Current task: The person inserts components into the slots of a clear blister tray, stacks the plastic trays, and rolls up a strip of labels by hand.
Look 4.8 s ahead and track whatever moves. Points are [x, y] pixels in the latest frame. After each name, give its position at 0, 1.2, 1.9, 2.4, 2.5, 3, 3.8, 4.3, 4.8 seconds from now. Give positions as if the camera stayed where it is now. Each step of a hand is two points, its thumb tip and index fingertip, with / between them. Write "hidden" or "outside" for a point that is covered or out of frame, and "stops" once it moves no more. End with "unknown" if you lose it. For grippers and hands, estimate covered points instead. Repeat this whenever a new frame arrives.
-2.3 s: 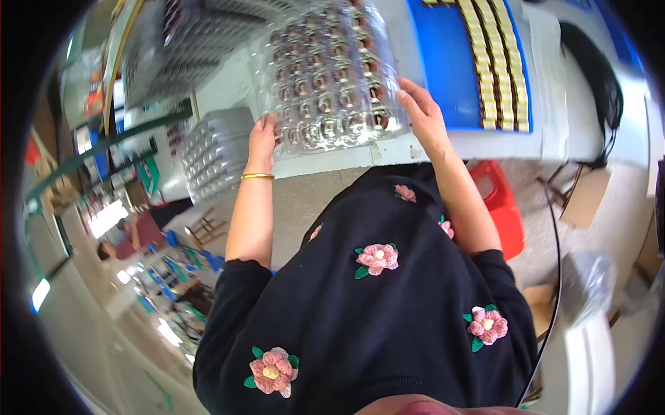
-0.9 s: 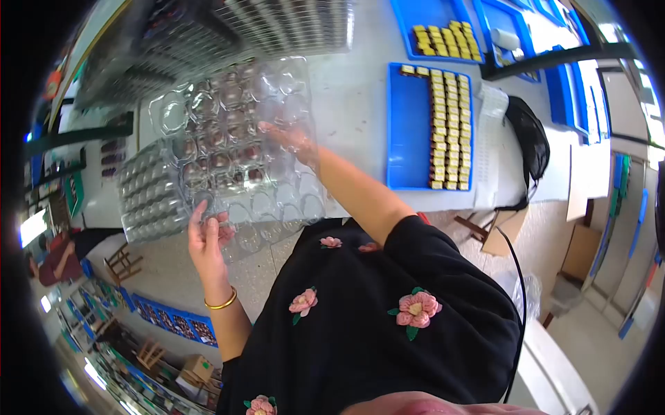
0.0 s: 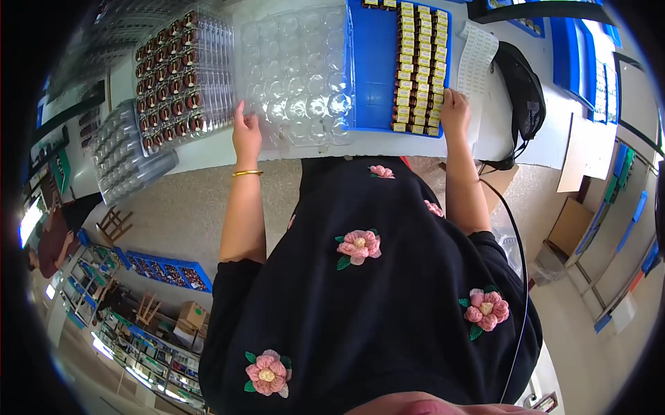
blue plastic tray: [399, 66] [405, 79] stops
copper coil with yellow tape: hidden hidden hidden hidden hidden [414, 130] [337, 72] stops
copper coil with yellow tape: hidden hidden hidden [434, 131] [433, 131] [436, 134] [332, 53] stops
left hand: [257, 116]/[241, 103] [375, 13]/[373, 10] [334, 114]/[334, 105] [417, 138]/[426, 130] [417, 136]/[426, 129] [413, 135]/[413, 126] [330, 73]/[332, 64] [362, 73]/[361, 66] [412, 130]/[423, 125]
right hand: [447, 90]/[447, 88] [391, 15]/[395, 9] [341, 89]/[338, 81] [441, 139]/[443, 134] [440, 139]/[442, 133] [441, 138]/[445, 133] [341, 52]/[336, 49] [410, 61]/[411, 56] [429, 122]/[428, 117]

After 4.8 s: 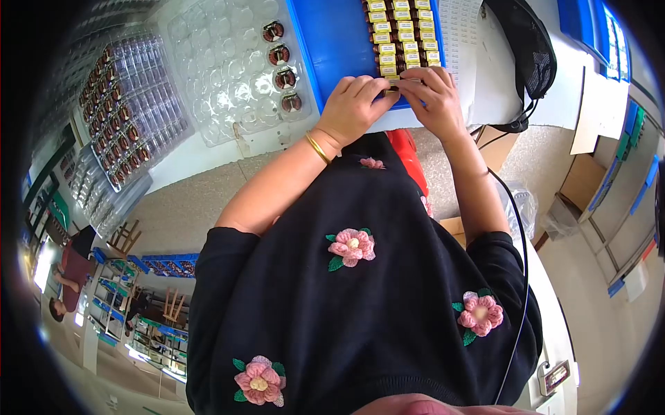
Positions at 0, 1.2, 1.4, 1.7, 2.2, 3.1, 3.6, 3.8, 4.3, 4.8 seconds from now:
copper coil with yellow tape: [390, 83] [268, 10] [268, 10] [268, 10] [268, 10] [268, 10] hidden hidden hidden hidden
copper coil with yellow tape: [407, 83] outside outside outside outside hidden hidden hidden hidden hidden
copper coil with yellow tape: hidden hidden hidden hidden hidden [390, 73] [342, 80] [239, 105] [250, 117] [246, 117]
copper coil with yellow tape: hidden hidden hidden hidden hidden [414, 89] [380, 91] [280, 110] [265, 112] [266, 110]
left hand: [384, 104]/[397, 95] [254, 30]/[236, 16] [249, 49]/[238, 35] [271, 24]/[265, 6] [284, 30]/[269, 2] [390, 85]/[390, 73] [342, 90]/[332, 79] [239, 115]/[228, 107] [241, 109]/[233, 99] [383, 71]/[394, 61]
right hand: [405, 90]/[402, 84] outside outside outside [504, 97]/[509, 92] [415, 97]/[418, 85] [375, 100]/[382, 87] [278, 120]/[277, 107] [268, 110]/[260, 98] [408, 88]/[414, 74]

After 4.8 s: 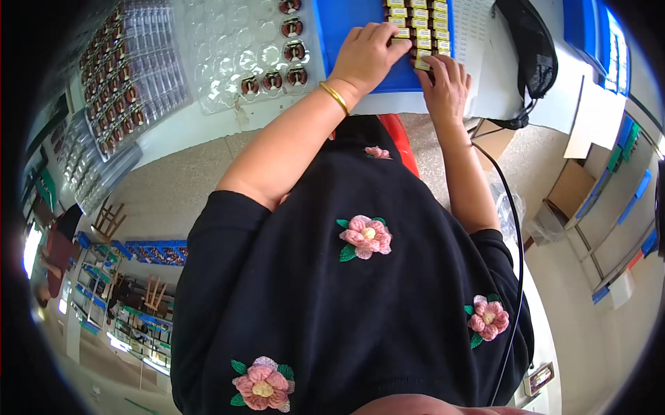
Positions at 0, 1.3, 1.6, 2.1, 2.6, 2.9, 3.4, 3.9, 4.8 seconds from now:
copper coil with yellow tape: [400, 34] [212, 96] stops
copper coil with yellow tape: [423, 63] [227, 91] [229, 92] stops
copper coil with yellow tape: hidden hidden hidden [405, 25] [245, 60] stops
copper coil with yellow tape: hidden hidden hidden [422, 53] [324, 50] [266, 55] stops
copper coil with yellow tape: hidden hidden hidden hidden hidden hidden [392, 21] [349, 22] [242, 40]
copper coil with yellow tape: hidden hidden hidden hidden hidden hidden [422, 45] [402, 42] [313, 31]
left hand: [397, 53]/[408, 44] [211, 91]/[207, 78] [254, 53]/[256, 41] [404, 39]/[404, 34] [241, 67]/[236, 54] [242, 61]/[235, 50] [382, 33]/[380, 12] [352, 30]/[344, 17] [300, 15]/[295, 3]
right hand: [418, 72]/[426, 59] [229, 89]/[229, 81] [275, 74]/[272, 65] [419, 60]/[425, 51] [327, 56]/[333, 44] [266, 55]/[267, 44] [412, 51]/[426, 40] [397, 47]/[410, 40] [317, 23]/[326, 9]

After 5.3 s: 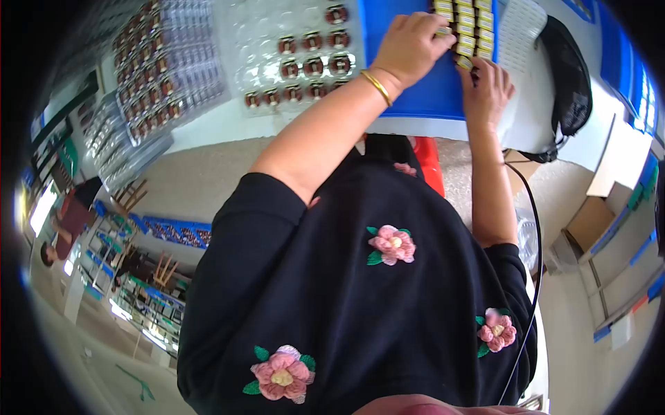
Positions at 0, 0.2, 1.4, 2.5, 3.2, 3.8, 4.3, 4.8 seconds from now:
copper coil with yellow tape: [444, 33] [402, 35] [246, 77] stops
copper coil with yellow tape: [463, 63] [446, 60] [267, 74] stops
copper coil with yellow tape: hidden hidden hidden hidden hidden [442, 11] [276, 17] [279, 19]
copper coil with yellow tape: hidden hidden hidden hidden hidden [464, 43] [304, 11] [306, 14]
left hand: [445, 47]/[451, 41] [395, 42]/[399, 28] [344, 32]/[352, 14] [236, 55]/[234, 46] [353, 20]/[354, 3] [440, 24]/[441, 21] [276, 21]/[273, 10] [324, 1]/outside
right hand: [460, 67]/[473, 60] [442, 66]/[454, 59] [398, 47]/[409, 34] [260, 51]/[265, 40] [400, 27]/[404, 15] [460, 47]/[470, 40] [302, 13]/[304, 1] [357, 9]/outside

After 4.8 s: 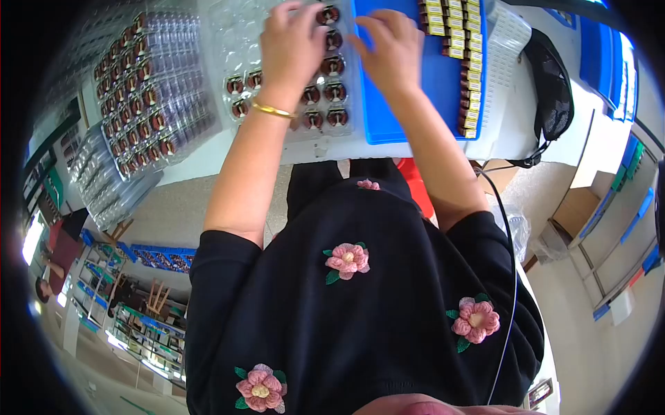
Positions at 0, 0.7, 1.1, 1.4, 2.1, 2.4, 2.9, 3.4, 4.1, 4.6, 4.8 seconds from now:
copper coil with yellow tape: hidden [435, 24] [419, 38] [423, 34] [229, 60] stops
copper coil with yellow tape: hidden [450, 57] [456, 65] [463, 71] [247, 51] [252, 55] stops
copper coil with yellow tape: hidden hidden hidden hidden hidden hidden [438, 19] [436, 16] [273, 23] stops
copper coil with yellow tape: hidden hidden hidden hidden hidden hidden [456, 44] [451, 44] [300, 12] [300, 19] [300, 19]
left hand: [320, 28]/[319, 4] [429, 43]/[432, 41] [412, 48]/[412, 30] [424, 44]/[419, 30] [227, 64]/[225, 53] [223, 60]/[220, 49] [437, 26]/[437, 19] [434, 29]/[435, 26] [269, 22]/[265, 11] [381, 1]/outside [441, 11]/[446, 8]
right hand: [355, 37]/[363, 22] [445, 61]/[456, 53] [454, 71]/[467, 67] [462, 78]/[476, 76] [244, 55]/[245, 42] [249, 55]/[243, 34] [460, 54]/[464, 41] [446, 49]/[456, 40] [306, 14]/[305, 6] [417, 20]/[426, 14] [455, 40]/[466, 32]

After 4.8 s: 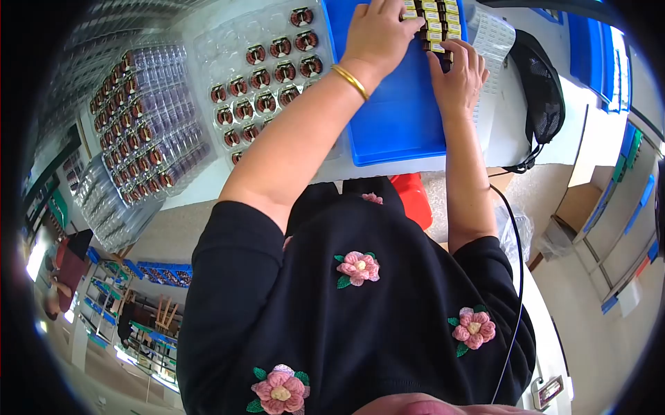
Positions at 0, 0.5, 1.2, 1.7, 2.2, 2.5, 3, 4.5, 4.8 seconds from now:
copper coil with yellow tape: [410, 16] [316, 8] [252, 31] stops
copper coil with yellow tape: [436, 47] [392, 32] [275, 24] stops
copper coil with yellow tape: hidden hidden hidden [436, 35] [421, 40] [218, 55] [210, 72] stops
copper coil with yellow tape: hidden hidden hidden hidden [433, 28] [427, 28] [245, 51] [231, 64] [231, 64]
copper coil with yellow tape: hidden hidden hidden hidden hidden hidden hidden outside [206, 44]
copper coil with yellow tape: hidden hidden hidden hidden hidden hidden hidden [432, 22] [381, 12]
left hand: [416, 27]/[421, 23] [306, 6]/outside [251, 22]/[251, 12] [418, 47]/[428, 34] [417, 53]/[416, 43] [214, 56]/[213, 46] [202, 66]/[209, 57] [318, 3]/outside [197, 45]/[196, 37]
right hand: [434, 54]/[445, 45] [385, 36]/[397, 29] [286, 13]/[284, 4] [461, 52]/[449, 35] [436, 37]/[441, 25] [428, 34]/[434, 30] [249, 49]/[253, 44] [430, 27]/[438, 20] [384, 18]/[391, 11]

